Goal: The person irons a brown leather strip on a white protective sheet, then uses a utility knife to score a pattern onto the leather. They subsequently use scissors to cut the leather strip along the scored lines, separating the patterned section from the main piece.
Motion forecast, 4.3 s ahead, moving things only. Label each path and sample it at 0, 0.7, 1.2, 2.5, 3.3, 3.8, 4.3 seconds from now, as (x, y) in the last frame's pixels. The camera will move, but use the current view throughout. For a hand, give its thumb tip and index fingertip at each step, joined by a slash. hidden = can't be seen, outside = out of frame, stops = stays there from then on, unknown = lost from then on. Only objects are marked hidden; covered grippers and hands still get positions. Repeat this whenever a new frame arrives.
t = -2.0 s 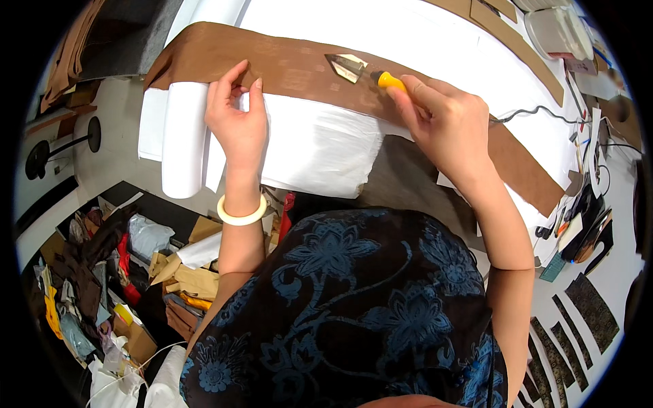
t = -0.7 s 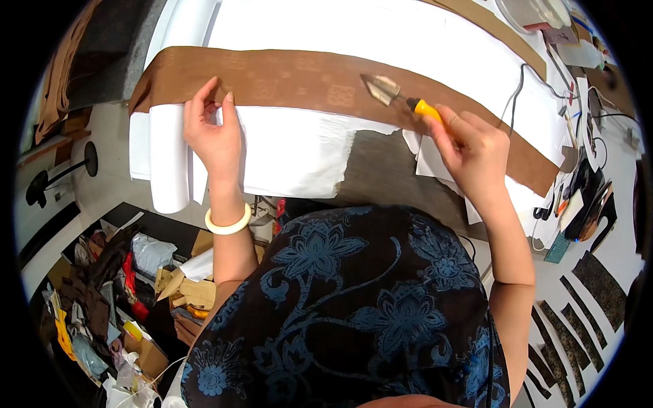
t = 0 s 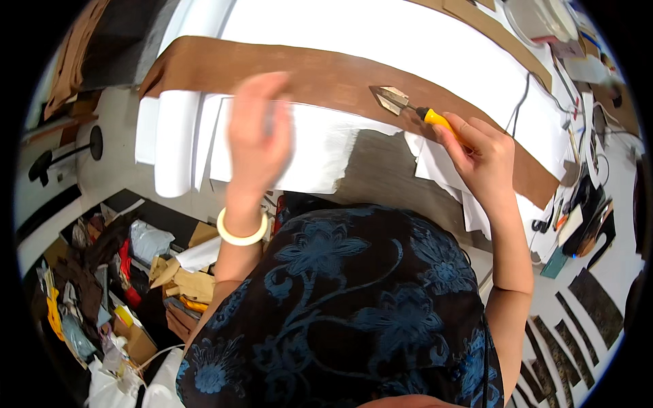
mini iron with yellow handle: (424, 114) (447, 75) (509, 78) (460, 59) (400, 76) (384, 85) (390, 91)
white paper roll: (179, 105) (179, 105) (179, 105) (205, 100) (182, 105) stops
left hand: (285, 99)/(285, 76) (349, 116)/(320, 83) (372, 129)/(351, 88) (219, 120)/(188, 109) (289, 104)/(302, 80) (297, 108)/(302, 77) (263, 96)/(283, 71)
right hand: (441, 129)/(448, 119) (464, 91)/(456, 92) (520, 104)/(508, 100) (474, 78)/(457, 82) (429, 89)/(431, 76) (407, 90)/(413, 81) (412, 98)/(415, 86)

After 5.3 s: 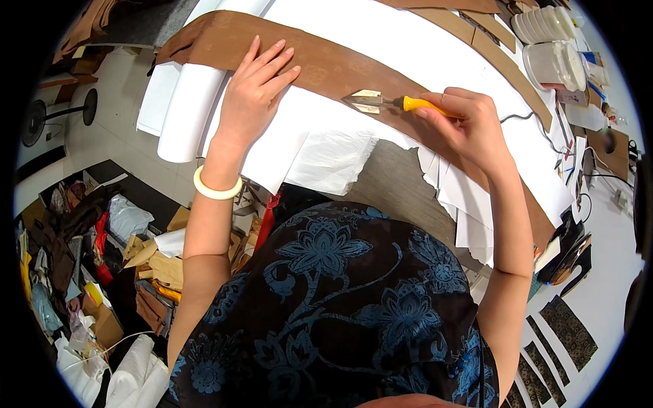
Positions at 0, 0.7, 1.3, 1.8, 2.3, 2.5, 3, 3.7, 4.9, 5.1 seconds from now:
mini iron with yellow handle: (402, 103) (389, 96) (399, 75) (389, 87) (386, 101) (384, 104) (392, 89) (435, 120) (497, 185) (508, 189)
right hand: (422, 112)/(424, 101) (409, 104)/(412, 92) (417, 88)/(421, 83) (399, 99)/(420, 118) (398, 114)/(415, 124) (401, 116)/(413, 122) (399, 101)/(421, 123) (440, 137)/(451, 156) (500, 198)/(501, 206) (510, 202)/(510, 209)

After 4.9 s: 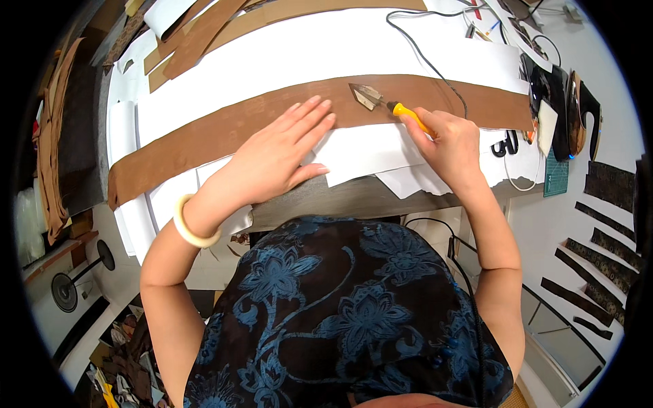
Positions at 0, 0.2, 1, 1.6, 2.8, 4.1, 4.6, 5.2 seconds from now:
mini iron with yellow handle: (394, 108) (415, 100) (384, 90) (400, 90) (442, 97) outside outside hidden
left hand: (324, 171)/(334, 115) (352, 169)/(361, 116) (343, 144)/(345, 107) (348, 145)/(344, 107) (376, 159)/(381, 115) (385, 148)/(392, 117) (301, 137)/(298, 108) (147, 182)/(145, 174)
right hand: (406, 117)/(419, 123) (427, 111)/(438, 117) (397, 97)/(411, 101) (414, 97)/(431, 106) (456, 107)/(460, 101) outside outside (525, 144)/(529, 138)

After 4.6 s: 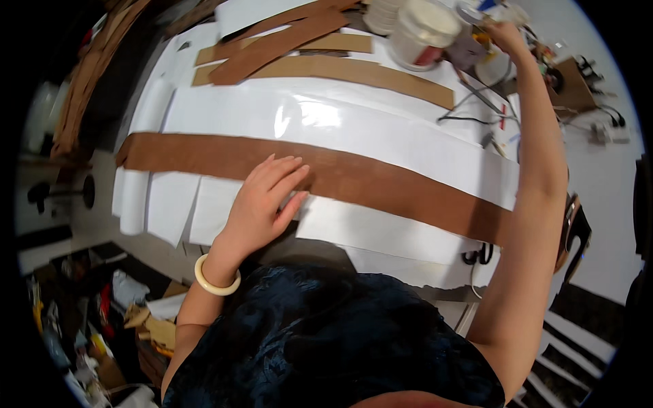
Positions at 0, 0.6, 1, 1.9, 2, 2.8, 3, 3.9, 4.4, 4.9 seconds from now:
long brown leather strip: (311, 169) (311, 169) (311, 169) (283, 136) (283, 125) (326, 120) (332, 119) (352, 123) (353, 123) (348, 121)
large black scissors: (479, 251) (479, 251) (479, 251) (367, 297) (254, 272) (187, 243) (179, 241) (159, 237) (163, 234) (161, 227)
left hand: (299, 194)/(306, 169) (155, 166)/(157, 159) (182, 180)/(180, 176) (173, 168)/(184, 155) (170, 154)/(181, 144) (204, 128)/(200, 127) (214, 139)/(215, 130) (241, 137)/(242, 126) (239, 131)/(241, 121) (232, 127)/(236, 119)
right hand: (486, 23)/(494, 36) (502, 252)/(509, 246) (482, 242)/(494, 227) (393, 331)/(407, 310) (287, 299)/(300, 281) (211, 255)/(217, 256) (205, 246)/(209, 254) (195, 234)/(198, 250) (195, 235)/(198, 248) (191, 220)/(194, 233)

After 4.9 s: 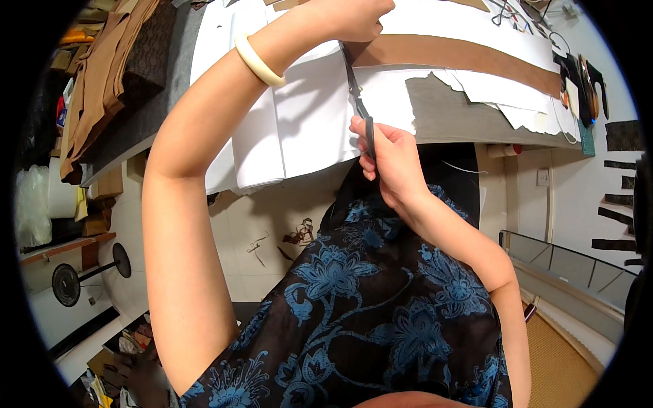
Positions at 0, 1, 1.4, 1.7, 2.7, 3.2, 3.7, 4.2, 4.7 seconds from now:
long brown leather strip: (403, 49) (395, 49) (393, 51) (394, 50) (398, 51) (401, 57) (401, 58) (399, 62) (388, 70)
large black scissors: (356, 94) (352, 82) (351, 79) (347, 62) (343, 47) (333, 58) (327, 67) (329, 53) (438, 153)
left hand: (369, 21)/(366, 17) (358, 9)/(360, 4) (354, 9)/(354, 5) (357, 10)/(355, 5) (353, 2)/outside (314, 49)/(320, 43) (310, 56)/(316, 48) (306, 60)/(311, 52) (291, 73)/(299, 57)
right hand: (354, 115)/(352, 141) (340, 100)/(342, 126) (339, 98)/(341, 124) (336, 85)/(340, 111) (333, 68)/(332, 92) (325, 82)/(319, 96) (324, 84)/(319, 97) (327, 82)/(323, 98) (467, 192)/(463, 165)

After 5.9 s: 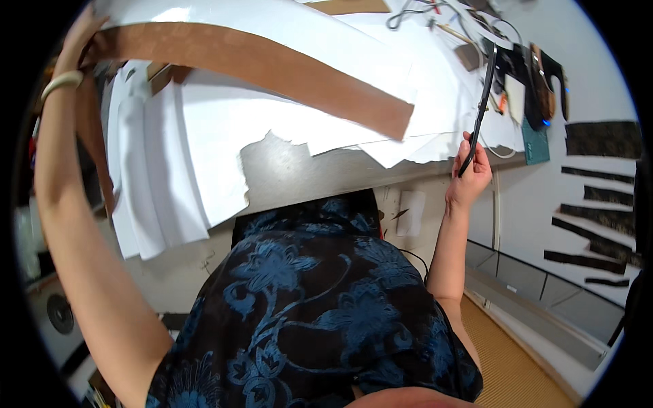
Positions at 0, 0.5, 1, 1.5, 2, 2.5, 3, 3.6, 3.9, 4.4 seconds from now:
long brown leather strip: hidden (177, 84) (219, 106) stops
large black scissors: (483, 107) (425, 169) (404, 156) (398, 152) (396, 151) (396, 152) (396, 152) (394, 152) (406, 147) (414, 152)
right hand: (464, 140)/(465, 133) (445, 207)/(438, 194) (432, 179)/(423, 172) (430, 176)/(418, 172) (428, 175)/(417, 172) (427, 176)/(416, 172) (426, 177)/(416, 173) (426, 178)/(417, 173) (439, 175)/(426, 169) (448, 179)/(435, 173)

